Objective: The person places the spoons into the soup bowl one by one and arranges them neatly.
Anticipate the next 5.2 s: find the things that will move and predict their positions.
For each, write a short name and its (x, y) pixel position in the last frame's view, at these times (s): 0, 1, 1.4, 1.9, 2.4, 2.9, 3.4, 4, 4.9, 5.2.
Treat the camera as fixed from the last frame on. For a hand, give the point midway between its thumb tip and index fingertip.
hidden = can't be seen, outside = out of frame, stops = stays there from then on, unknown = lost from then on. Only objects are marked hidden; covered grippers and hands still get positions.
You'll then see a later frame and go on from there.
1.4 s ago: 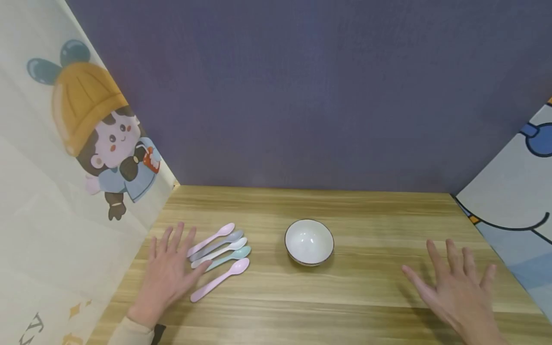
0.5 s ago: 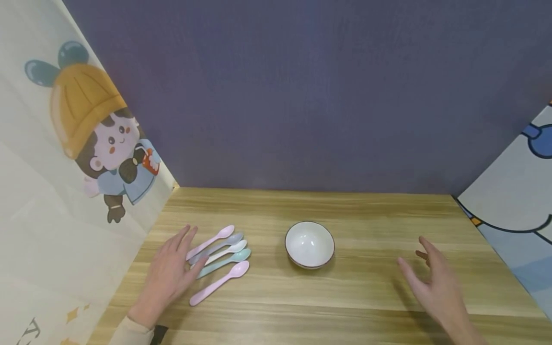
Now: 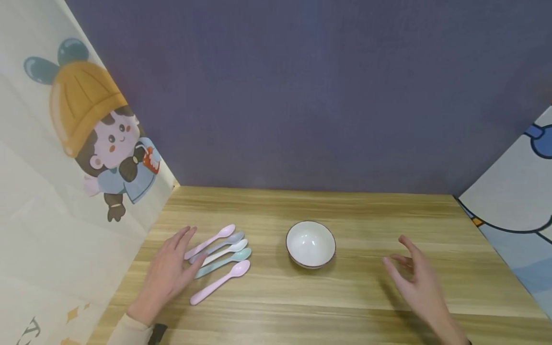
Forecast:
right hand: (397, 249) (369, 252) (356, 254) (343, 253) (333, 252) (330, 247) stops

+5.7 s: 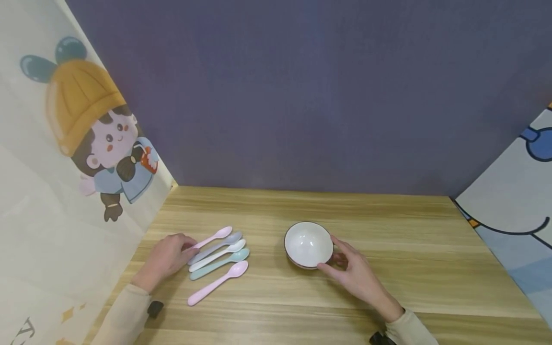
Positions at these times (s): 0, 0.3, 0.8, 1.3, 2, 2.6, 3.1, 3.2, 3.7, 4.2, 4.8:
pink plastic spoon: (208, 241) (208, 242) (208, 240) (211, 238) (215, 238) (218, 241) (220, 236) (221, 235) (223, 236) (229, 235) (234, 235)
left hand: (197, 251) (196, 251) (197, 249) (200, 246) (205, 245) (208, 243) (210, 240) (211, 239) (214, 240) (219, 240) (225, 239)

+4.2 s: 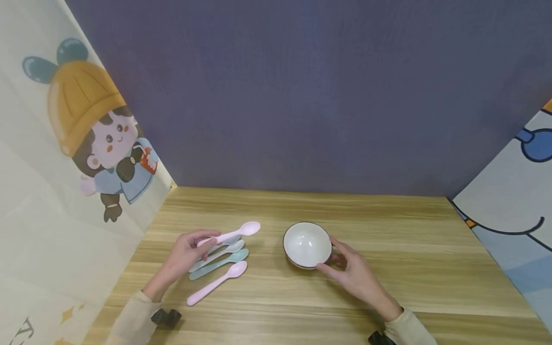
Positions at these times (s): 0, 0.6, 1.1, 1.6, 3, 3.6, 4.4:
pink plastic spoon: (229, 235) (233, 235) (237, 234) (240, 235) (251, 239) (259, 242) (272, 249)
left hand: (219, 240) (224, 239) (227, 239) (230, 238) (242, 241) (249, 244) (263, 250)

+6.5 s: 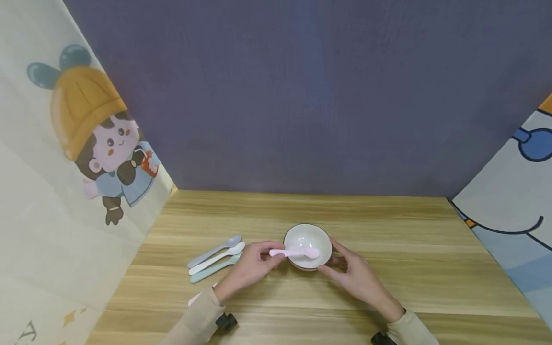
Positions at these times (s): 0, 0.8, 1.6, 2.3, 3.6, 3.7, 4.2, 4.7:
left hand: (287, 255) (288, 258) (282, 261) (271, 260) (252, 255) (251, 255) (246, 255) (239, 255)

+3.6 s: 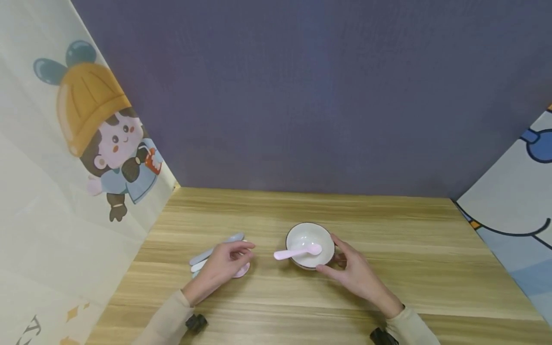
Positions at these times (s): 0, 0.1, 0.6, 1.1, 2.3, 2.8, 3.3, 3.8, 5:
left hand: (255, 253) (254, 253) (249, 253) (242, 253) (224, 246) (220, 247) stops

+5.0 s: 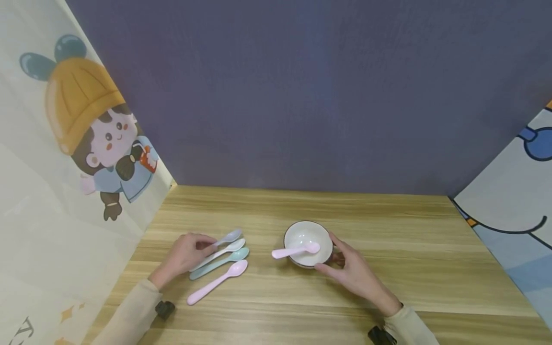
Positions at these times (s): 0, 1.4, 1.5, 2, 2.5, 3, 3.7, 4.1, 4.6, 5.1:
blue-grey plastic spoon: (216, 244) (221, 247) (221, 246) (224, 246) (226, 245) (228, 245) (235, 244) (239, 243) (242, 243) (247, 241)
left hand: (217, 248) (222, 250) (223, 249) (226, 249) (228, 248) (232, 249) (238, 248) (241, 248) (245, 247) (250, 246)

